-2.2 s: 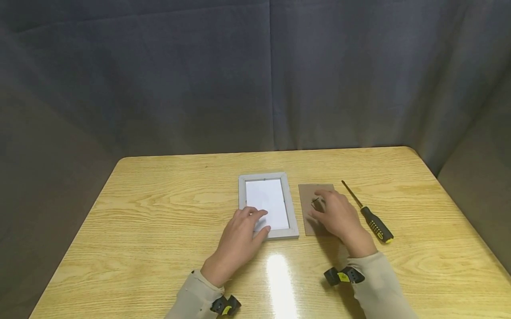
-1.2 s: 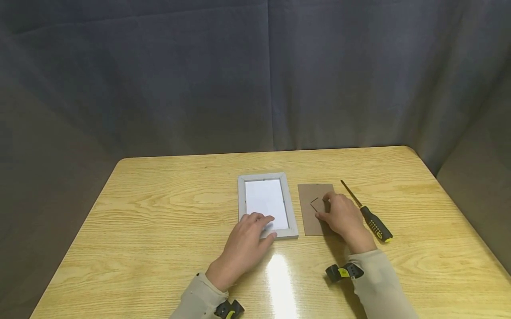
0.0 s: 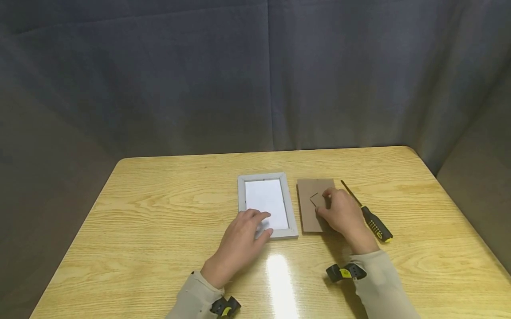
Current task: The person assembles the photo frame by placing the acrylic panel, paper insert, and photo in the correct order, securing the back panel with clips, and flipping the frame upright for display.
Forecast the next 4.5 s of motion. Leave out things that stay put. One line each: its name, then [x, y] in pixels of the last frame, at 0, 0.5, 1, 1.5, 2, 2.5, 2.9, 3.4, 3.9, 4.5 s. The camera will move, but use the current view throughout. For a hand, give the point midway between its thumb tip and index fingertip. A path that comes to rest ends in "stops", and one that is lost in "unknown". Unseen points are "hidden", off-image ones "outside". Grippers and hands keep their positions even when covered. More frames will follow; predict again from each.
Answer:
white photo frame: [267, 206] [267, 206] [267, 206] [267, 207] [267, 206] [274, 212] [278, 216] stops
brown back panel with stand: [319, 205] [316, 203] [303, 203] [293, 205] [288, 207] [285, 209] [279, 214] stops
left hand: [272, 219] [264, 214] [257, 210] [248, 207] [248, 213] [256, 219] [260, 224] stops
right hand: [320, 199] [315, 198] [304, 198] [295, 200] [290, 202] [287, 203] [282, 207] [281, 210] stops

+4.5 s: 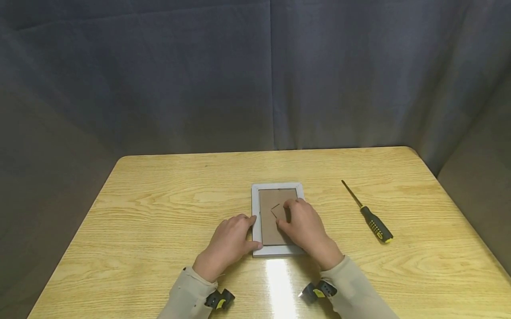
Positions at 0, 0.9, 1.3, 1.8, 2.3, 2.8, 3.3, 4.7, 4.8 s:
white photo frame: [279, 218] [280, 217] [279, 217] [279, 217] [274, 214] [268, 211] [267, 210] stops
brown back panel with stand: [280, 216] [280, 217] [279, 216] [279, 216] [273, 214] [267, 210] [267, 210] stops
left hand: [260, 227] [260, 227] [260, 227] [259, 227] [254, 224] [249, 221] [248, 220] [248, 214] [249, 214]
right hand: [282, 211] [280, 214] [279, 214] [278, 207] [286, 200] [274, 216] [273, 214] [288, 199] [293, 197]

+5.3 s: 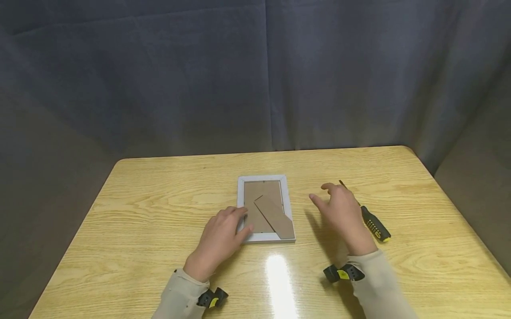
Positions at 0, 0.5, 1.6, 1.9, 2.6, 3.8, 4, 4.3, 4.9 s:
black and yellow screwdriver: [365, 212] [365, 212] [357, 205] [347, 197] [315, 189] [291, 200] stops
left hand: [252, 215] [263, 219] [271, 226] [270, 223] [256, 213] [243, 213] stops
right hand: [314, 189] [341, 189] [349, 203] [339, 192] [308, 188] [285, 196] stops

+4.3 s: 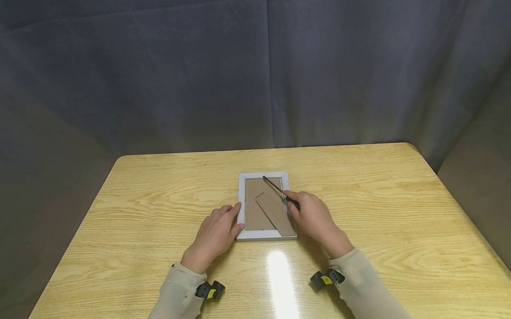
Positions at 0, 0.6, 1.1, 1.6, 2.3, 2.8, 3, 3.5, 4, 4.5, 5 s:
black and yellow screwdriver: [291, 199] [290, 200] [290, 201] [288, 201] [288, 202] [287, 202] [287, 202] [288, 202] [288, 202] [277, 210] [274, 215]
right hand: [285, 195] [285, 195] [284, 196] [283, 197] [284, 199] [284, 199] [284, 199] [284, 199] [282, 198] [273, 205] [269, 211]

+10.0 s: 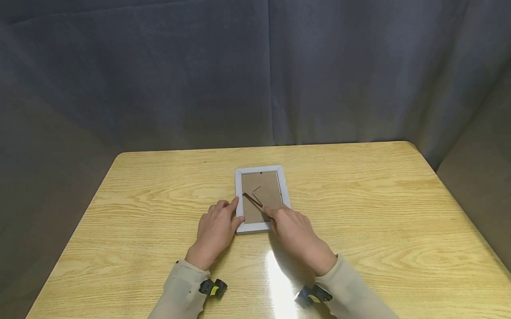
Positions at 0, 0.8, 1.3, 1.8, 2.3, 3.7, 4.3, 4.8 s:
black and yellow screwdriver: [271, 213] [271, 213] [282, 209] [293, 204] [297, 200] [294, 207] stops
right hand: [269, 212] [267, 212] [277, 203] [288, 197] [292, 196] [290, 208] stops

